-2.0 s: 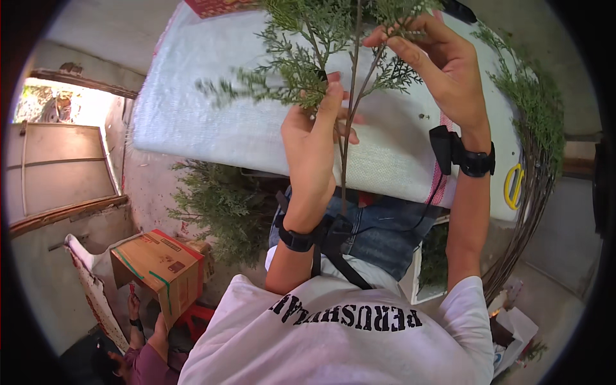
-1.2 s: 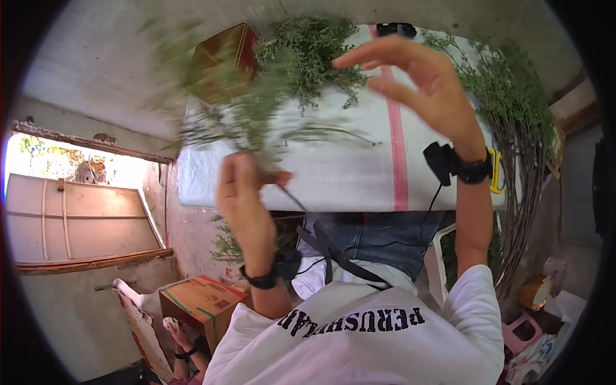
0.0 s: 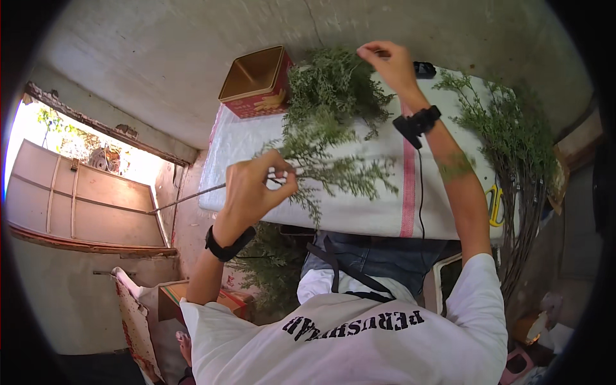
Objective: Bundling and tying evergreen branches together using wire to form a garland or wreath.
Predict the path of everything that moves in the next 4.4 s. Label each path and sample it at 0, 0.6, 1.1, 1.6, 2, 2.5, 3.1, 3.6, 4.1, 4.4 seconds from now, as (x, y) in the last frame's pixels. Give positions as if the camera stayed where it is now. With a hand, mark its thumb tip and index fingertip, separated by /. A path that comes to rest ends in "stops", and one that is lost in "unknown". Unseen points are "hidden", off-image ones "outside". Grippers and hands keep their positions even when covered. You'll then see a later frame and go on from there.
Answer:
long-stemmed evergreen branch: (308, 168) (367, 189) (383, 152) (373, 144) (375, 162) (373, 154) (371, 151) (372, 153) stops
small evergreen sprig: hidden (461, 56) (459, 114) (540, 140) (403, 152) (396, 163) (395, 172) (392, 176) (391, 181) (391, 183)
left hand: (288, 173)/(277, 172) (358, 192)/(351, 187) (372, 151)/(364, 148) (357, 145)/(349, 144) (365, 165)/(366, 160) (359, 170)/(362, 161) (355, 174)/(364, 158) (355, 177)/(365, 162) (353, 180)/(363, 166) (353, 182)/(362, 169)
right hand: (362, 51)/(365, 51) (468, 40)/(450, 40) (453, 83)/(437, 89) (539, 75)/(526, 84) (392, 150)/(392, 147) (386, 161)/(385, 156) (396, 164)/(389, 153) (399, 167)/(389, 158) (399, 172)/(387, 164) (400, 174)/(385, 166)

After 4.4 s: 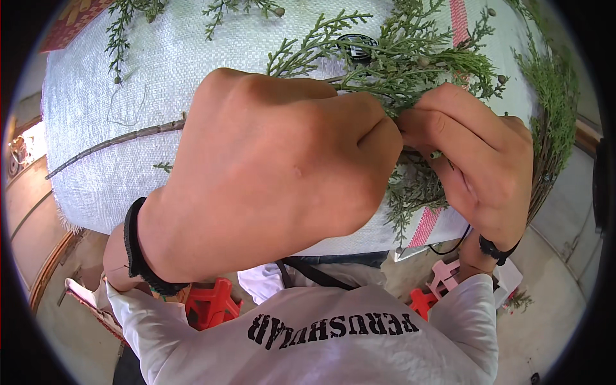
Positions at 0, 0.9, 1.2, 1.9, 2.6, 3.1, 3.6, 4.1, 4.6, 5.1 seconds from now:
long-stemmed evergreen branch: (387, 91) (390, 83) (392, 76) (393, 75) (402, 76) (412, 48) (411, 75) (429, 68) (406, 84) (407, 70)
small evergreen sprig: (424, 175) (449, 161) (441, 161) (455, 153) hidden hidden hidden hidden (444, 167) (438, 171)
left hand: (325, 164)/(356, 128) (361, 147)/(384, 123) unknown
right hand: (442, 150)/(419, 127) (429, 136)/(425, 120) (435, 139)/(432, 118) (434, 137)/(423, 108) (441, 140)/(447, 112) (534, 179)/(543, 168) (415, 141)/(414, 116) (408, 145)/(405, 124) (423, 135)/(416, 119) (426, 142)/(422, 122)

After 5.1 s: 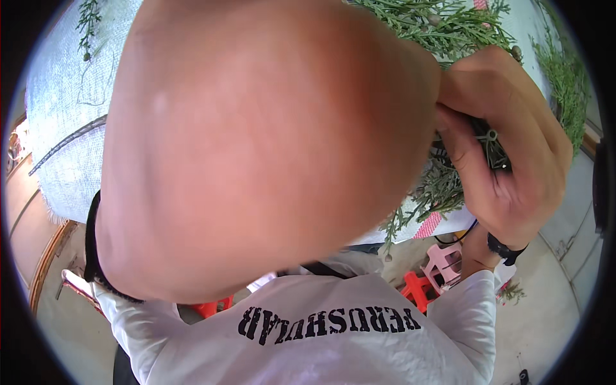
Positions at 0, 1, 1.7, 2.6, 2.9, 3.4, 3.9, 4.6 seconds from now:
long-stemmed evergreen branch: (428, 34) (423, 97) (394, 96) (381, 86) (394, 81) (403, 96) (391, 99) (398, 100)
small evergreen sprig: (462, 159) (536, 148) hidden (545, 230) (496, 255) (500, 203) (477, 203) (488, 284)
left hand: (348, 70)/(350, 59) (380, 113)/(365, 90) (336, 124)/(319, 100) (337, 120)/(285, 115) (345, 94)/(286, 89) (356, 104)/(286, 98) (356, 102)/(262, 85) (370, 132)/(315, 110)
right hand: (447, 122)/(449, 97) (537, 106)/(530, 86) unknown

